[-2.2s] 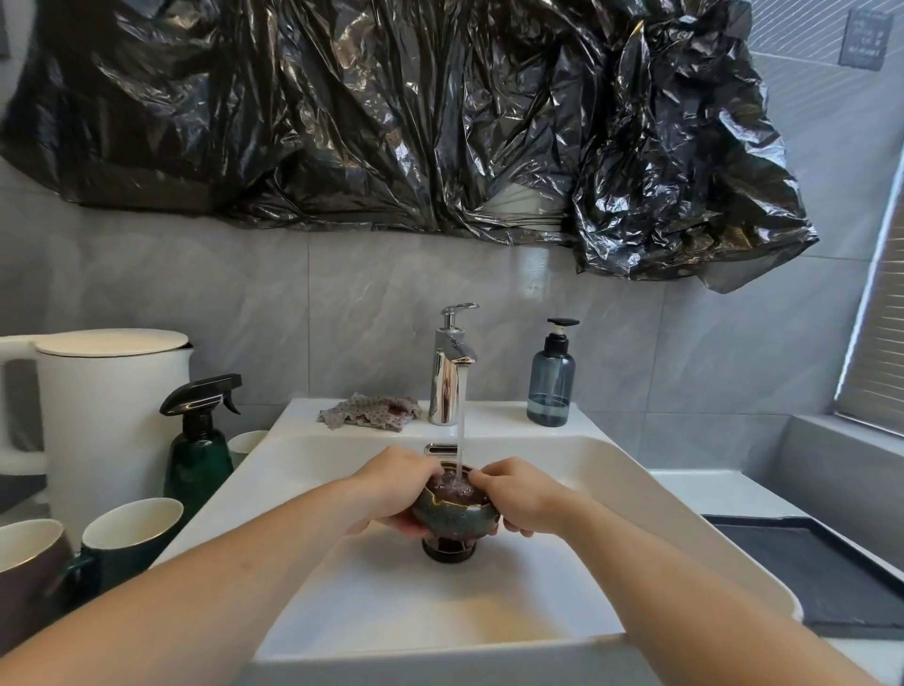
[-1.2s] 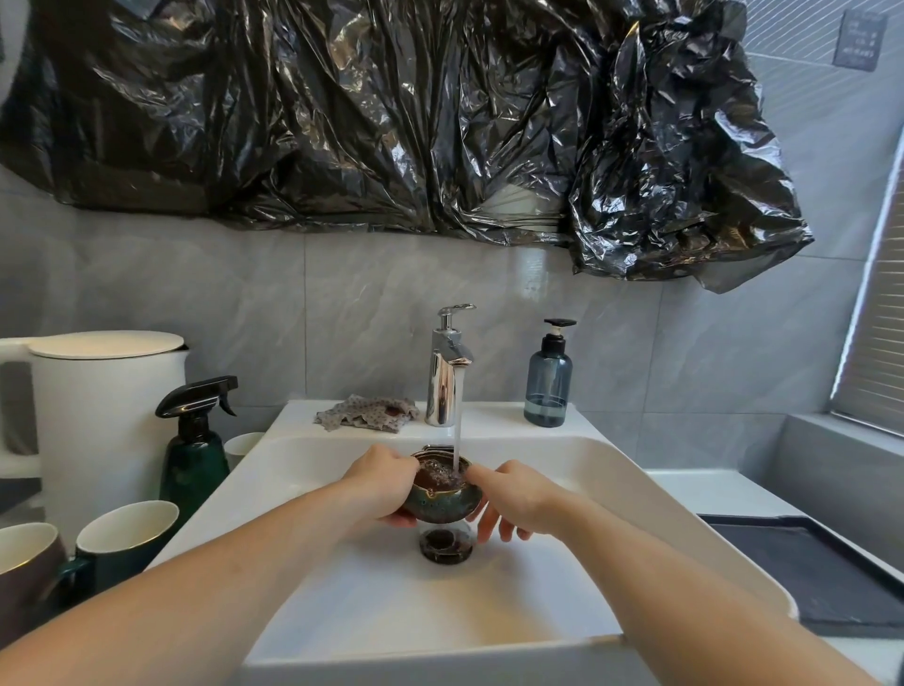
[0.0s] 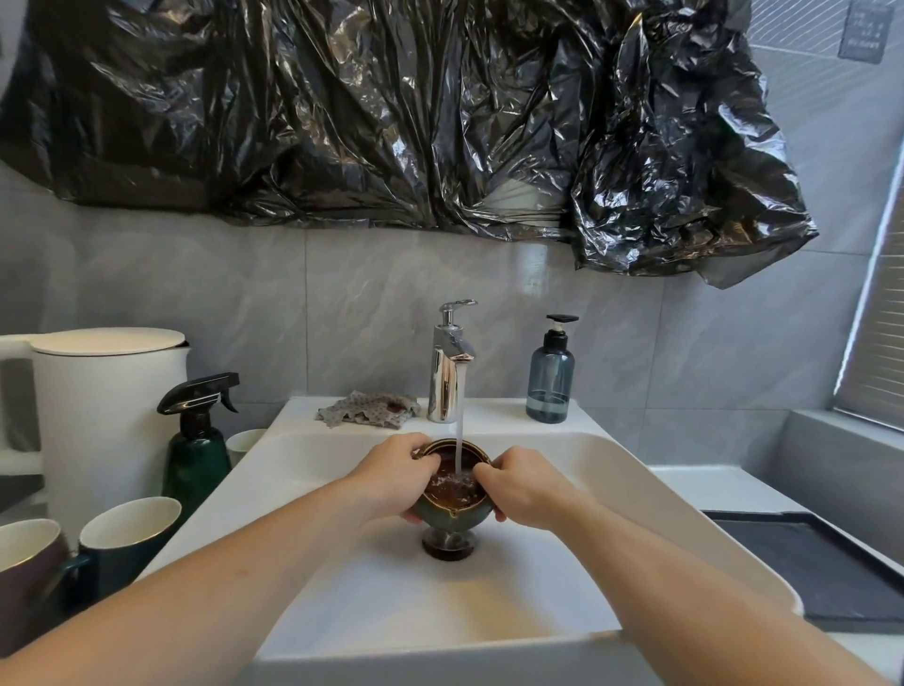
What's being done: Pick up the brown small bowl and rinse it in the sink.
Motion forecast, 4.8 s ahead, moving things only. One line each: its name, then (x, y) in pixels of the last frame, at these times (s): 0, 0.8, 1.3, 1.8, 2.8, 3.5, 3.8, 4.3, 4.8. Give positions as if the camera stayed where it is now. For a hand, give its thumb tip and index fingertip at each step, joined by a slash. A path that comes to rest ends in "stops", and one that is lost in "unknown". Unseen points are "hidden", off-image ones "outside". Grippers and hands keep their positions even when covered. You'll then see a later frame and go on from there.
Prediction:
small brown ceramic bowl: (453, 487) (450, 501) (457, 490) (478, 477) (458, 503) (444, 469) (440, 467) (436, 462) (434, 460)
left hand: (434, 454)/(445, 460) (422, 464)/(424, 483) (437, 456)/(454, 449) (459, 452)/(466, 437) (447, 456)/(435, 465) (413, 436)/(409, 442) (399, 452)/(400, 449) (400, 453)/(405, 434) (402, 429)/(397, 429)
right hand: (480, 462)/(487, 503) (458, 461)/(470, 486) (468, 445)/(448, 443) (500, 453)/(498, 444) (471, 455)/(456, 444) (460, 449)/(462, 447) (458, 440)/(464, 441) (461, 436)/(464, 433) (458, 445)/(457, 426)

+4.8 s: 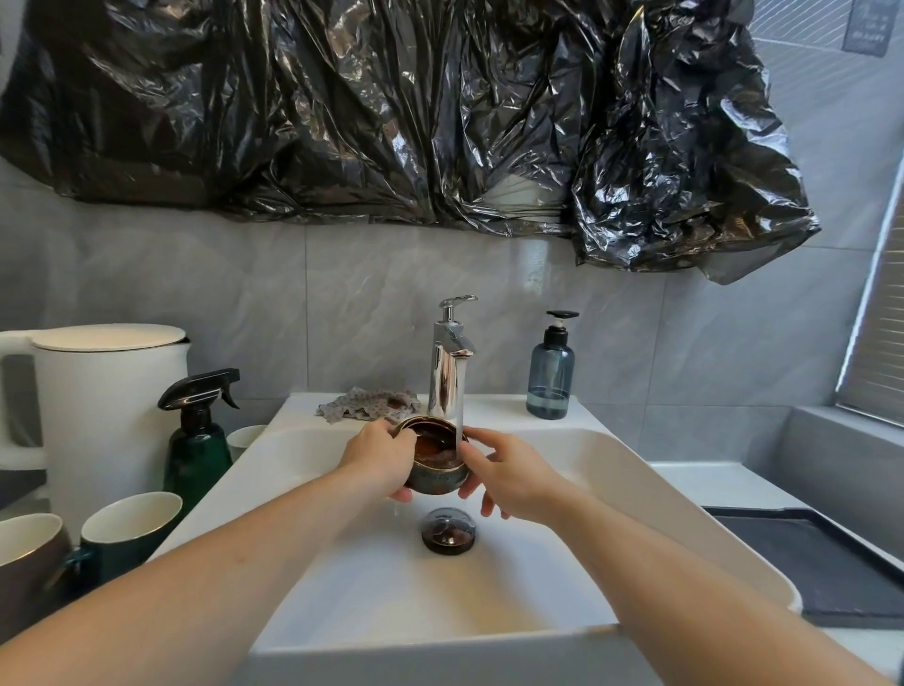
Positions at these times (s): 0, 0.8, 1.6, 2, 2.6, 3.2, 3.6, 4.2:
small brown ceramic bowl: (434, 455) (436, 449) (468, 461) (474, 470) (462, 476) (457, 477) (448, 469) (437, 460)
left hand: (402, 425)/(397, 425) (429, 428)/(409, 427) (438, 450)/(455, 451) (449, 454)/(454, 461) (442, 441)/(437, 466) (437, 449)/(451, 464) (422, 449)/(442, 459) (413, 439)/(421, 446)
right hand: (458, 440)/(457, 422) (459, 435)/(459, 421) (496, 441)/(494, 464) (505, 442)/(510, 472) (492, 448)/(479, 470) (489, 453)/(472, 475) (475, 447)/(450, 431) (452, 444)/(454, 437)

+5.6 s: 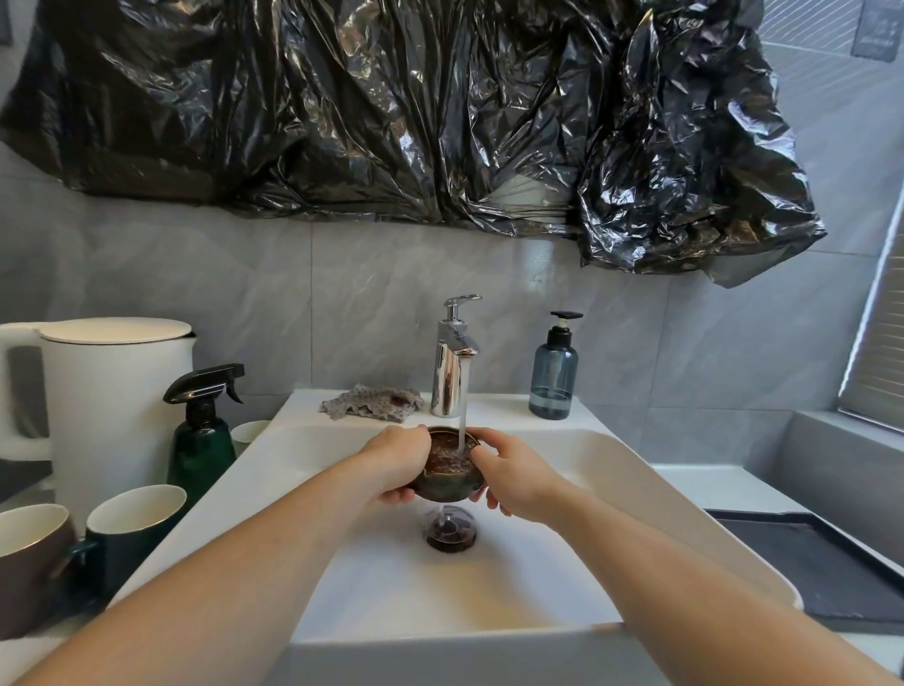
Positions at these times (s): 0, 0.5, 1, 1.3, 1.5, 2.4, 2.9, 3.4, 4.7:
small brown ceramic bowl: (448, 465) (440, 457) (440, 447) (445, 440) (444, 447) (460, 457) (464, 460) (466, 442) (467, 427)
left hand: (414, 427)/(415, 458) (411, 407)/(402, 431) (421, 399)/(409, 412) (429, 399)/(418, 405) (424, 423)/(417, 410) (439, 444)/(444, 433) (449, 424)/(444, 428) (444, 430)/(447, 422) (432, 431)/(449, 403)
right hand: (474, 442)/(461, 428) (464, 436)/(444, 410) (465, 438)/(450, 404) (461, 438)/(465, 409) (461, 450)/(469, 423) (479, 451)/(475, 446) (478, 444)/(474, 439) (482, 443)/(477, 433) (465, 445)/(459, 412)

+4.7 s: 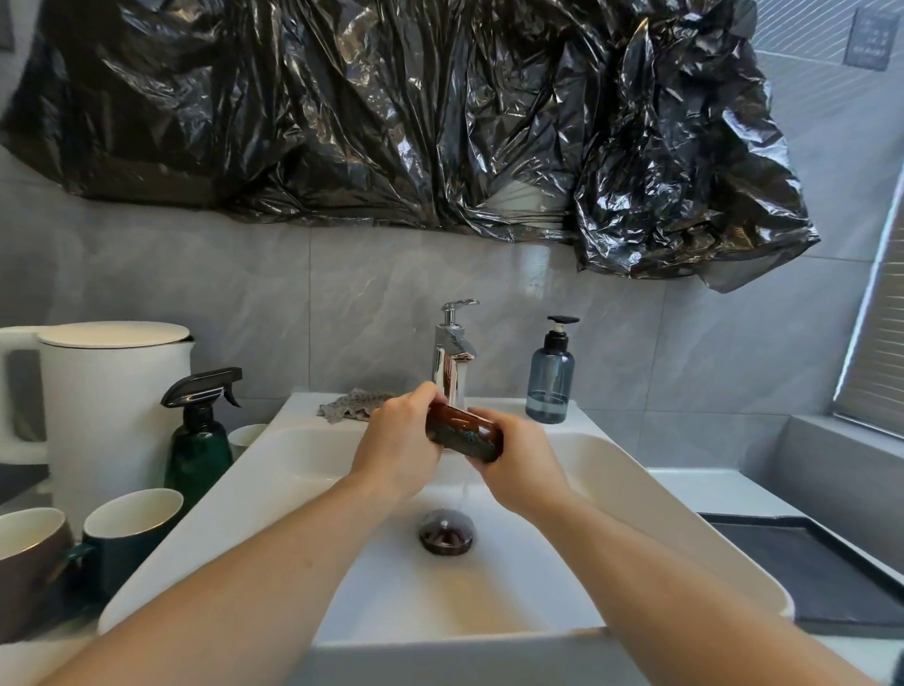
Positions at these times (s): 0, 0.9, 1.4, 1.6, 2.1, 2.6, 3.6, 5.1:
small brown ceramic bowl: (463, 431) (452, 436) (465, 454) (467, 458) (468, 484) (468, 479) (463, 482) (463, 469)
left hand: (429, 435)/(446, 407) (438, 409)/(428, 414) (437, 449)/(444, 421) (442, 445)/(450, 426) (438, 452)/(471, 447) (436, 468)/(452, 450) (428, 466)/(441, 476) (430, 450)/(439, 416)
right hand: (462, 449)/(456, 416) (470, 437)/(470, 406) (491, 431)/(481, 416) (496, 435)/(489, 427) (493, 462)/(484, 466) (501, 468)/(484, 466) (488, 456)/(495, 488) (478, 475)/(483, 454)

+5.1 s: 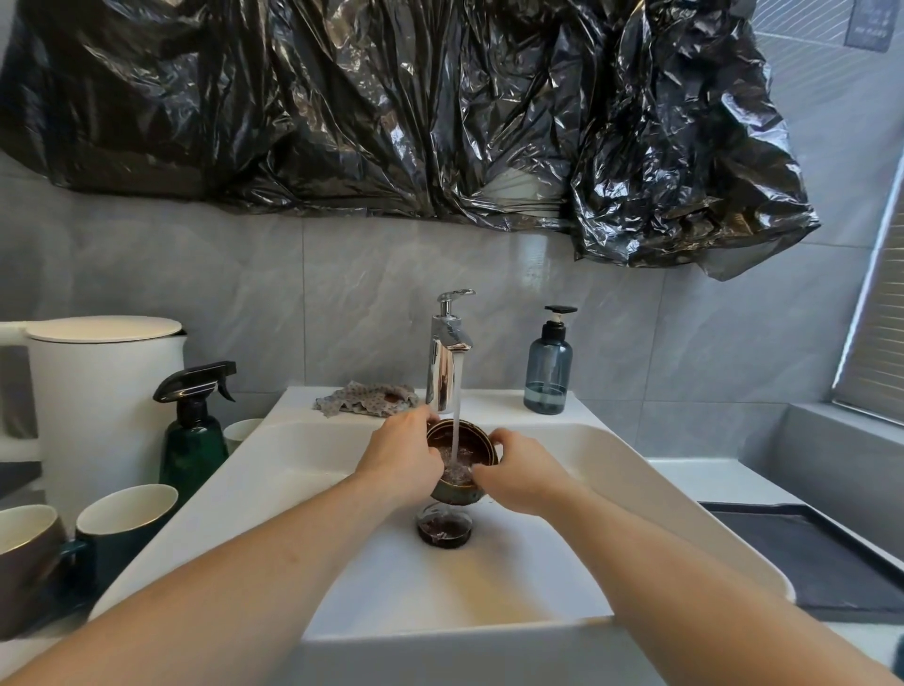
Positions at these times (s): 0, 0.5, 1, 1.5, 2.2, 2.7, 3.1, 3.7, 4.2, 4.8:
small brown ceramic bowl: (460, 461) (464, 460) (461, 450) (462, 460) (451, 427) (451, 446) (452, 444) (446, 447) (454, 462) (455, 458)
left hand: (427, 442)/(436, 408) (427, 453)/(447, 423) (426, 443)/(440, 417) (448, 428)/(458, 426) (432, 413)/(432, 411) (424, 417)/(432, 416) (429, 415)/(435, 424) (419, 417)/(426, 426) (431, 433)/(431, 452) (436, 427)/(441, 446)
right hand: (476, 466)/(481, 445) (494, 454)/(489, 441) (487, 454)/(477, 432) (483, 448)/(474, 444) (471, 436)/(468, 421) (473, 427)/(465, 415) (477, 439)/(470, 433) (462, 421)/(459, 404) (480, 435)/(464, 425) (478, 427)/(467, 408)

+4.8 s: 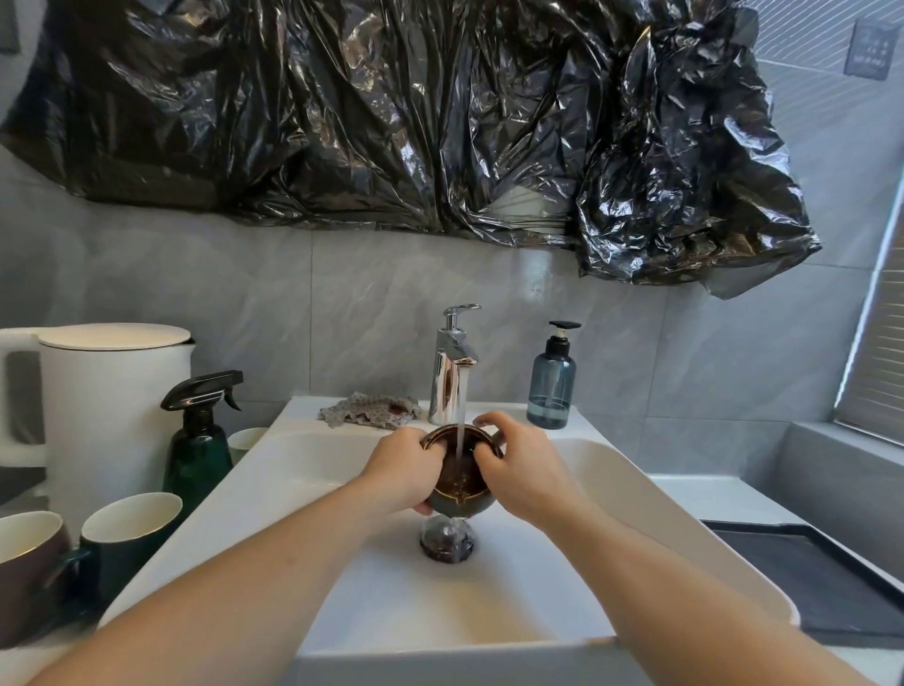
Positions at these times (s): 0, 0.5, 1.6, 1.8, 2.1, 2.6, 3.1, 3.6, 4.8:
small brown ceramic bowl: (459, 471) (462, 469) (453, 448) (465, 463) (463, 471) (455, 466) (445, 470) (467, 484) (460, 470)
left hand: (440, 440)/(445, 459) (442, 464)/(455, 468) (419, 430)/(434, 419) (439, 430)/(444, 441) (436, 451)/(443, 467) (422, 455)/(437, 471) (418, 444)/(428, 463) (450, 454)/(454, 468) (428, 446)/(435, 430)
right hand: (482, 441)/(471, 421) (488, 456)/(465, 423) (475, 438)/(468, 433) (490, 451)/(474, 452) (485, 437)/(469, 439) (470, 424)/(458, 435) (452, 448)/(452, 445) (493, 477)/(483, 491) (472, 465)/(474, 461)

